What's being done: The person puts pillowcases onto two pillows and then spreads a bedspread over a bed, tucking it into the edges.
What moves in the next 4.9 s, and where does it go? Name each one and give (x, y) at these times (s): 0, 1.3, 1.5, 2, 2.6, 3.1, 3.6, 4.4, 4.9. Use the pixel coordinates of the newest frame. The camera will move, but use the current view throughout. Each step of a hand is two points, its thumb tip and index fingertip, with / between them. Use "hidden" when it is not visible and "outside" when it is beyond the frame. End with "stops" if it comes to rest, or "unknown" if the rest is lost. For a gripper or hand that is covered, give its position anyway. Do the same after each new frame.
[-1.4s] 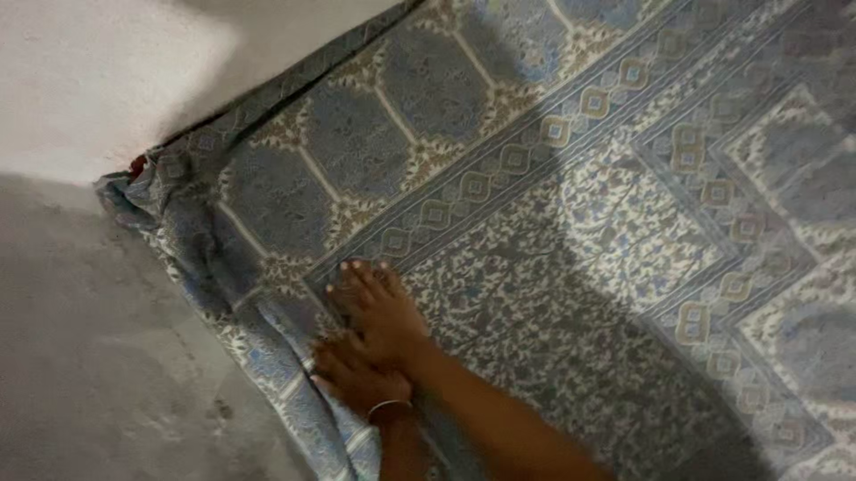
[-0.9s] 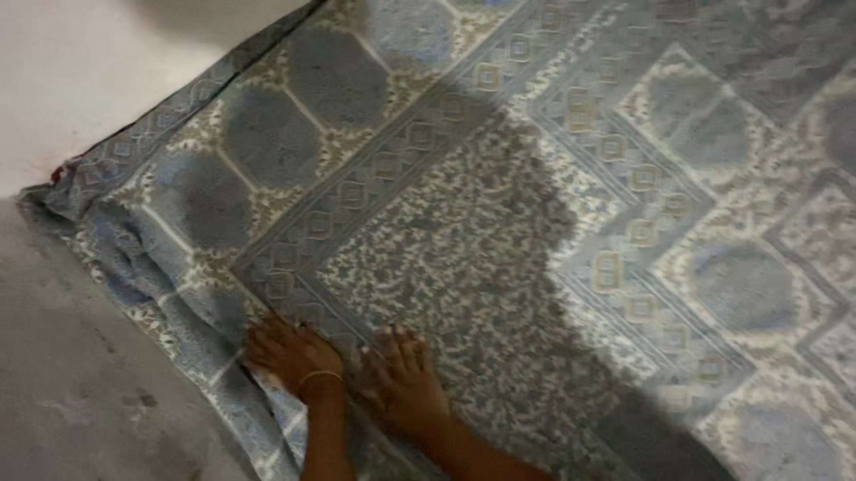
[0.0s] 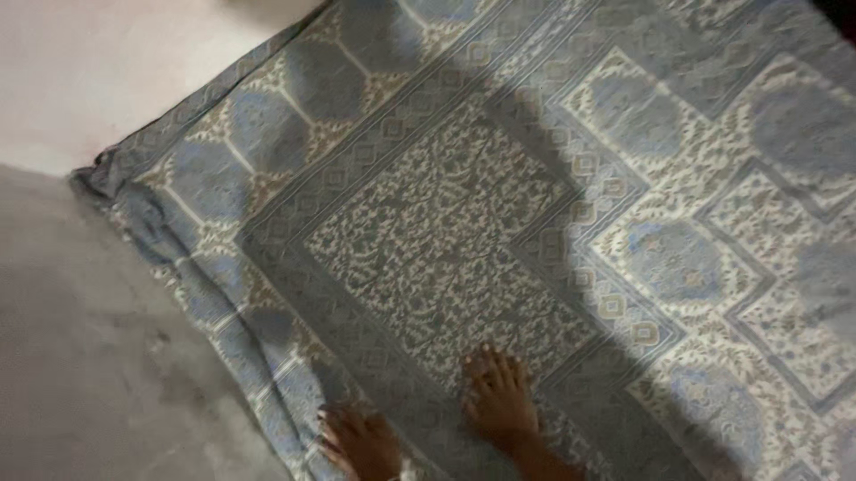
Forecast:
blue-grey patterned bedspread: (535, 247) (574, 412) (592, 423) (645, 416) (732, 414) (777, 405) (759, 328) (823, 297) outside
left hand: (379, 417)/(351, 410) outside outside outside outside outside/(577, 476) (799, 455)/(773, 393) outside outside
right hand: (465, 399)/(472, 358) outside/(471, 474) outside/(473, 442) outside outside outside (829, 462)/(774, 421) outside outside

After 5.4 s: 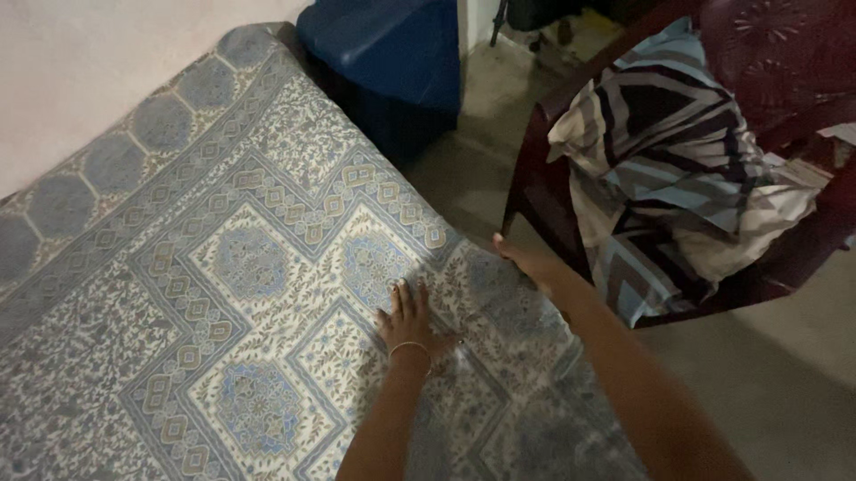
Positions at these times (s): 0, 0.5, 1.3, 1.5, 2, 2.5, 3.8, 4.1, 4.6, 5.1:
blue-grey patterned bedspread: (261, 327) (256, 322) (316, 297) (318, 293) (324, 298) (324, 306) (248, 292) (233, 274) (212, 263) (192, 252)
left hand: (462, 335)/(421, 279) (463, 334)/(425, 275) (530, 348)/(498, 281) (541, 353)/(511, 289) (573, 382)/(553, 311) (578, 394)/(567, 330) (370, 235)/(352, 214) (367, 242)/(348, 227) (358, 257)/(339, 242) (360, 261)/(343, 254)
right hand: (488, 241)/(506, 234) (475, 251)/(499, 225) (566, 343)/(599, 308) (613, 362)/(620, 361) (662, 409)/(672, 408) (639, 375)/(630, 381) (371, 238)/(364, 212) (358, 193)/(385, 192) (345, 191)/(367, 179) (301, 157)/(328, 147)

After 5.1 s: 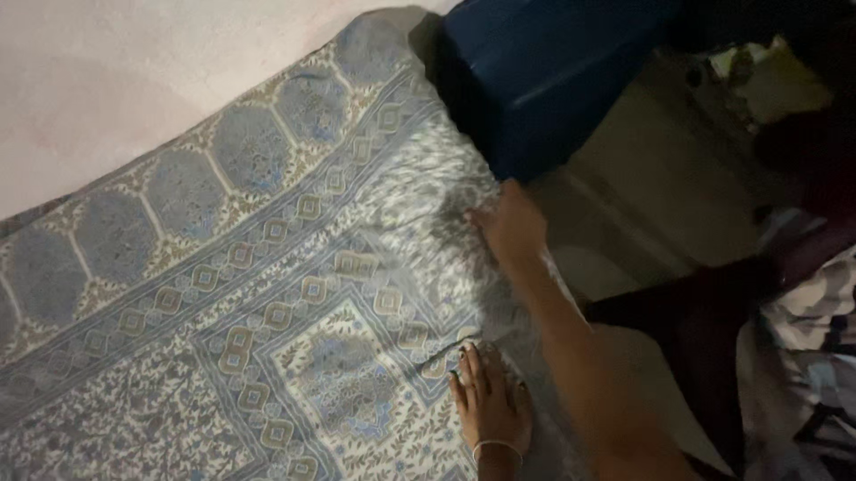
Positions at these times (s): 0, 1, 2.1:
blue-grey patterned bedspread: (301, 321) (312, 343) (306, 316)
left hand: (515, 383)/(486, 352) (418, 307)/(380, 279) (396, 278)/(361, 253)
right hand: (466, 215)/(500, 201) (424, 296)/(425, 247) (468, 303)/(481, 258)

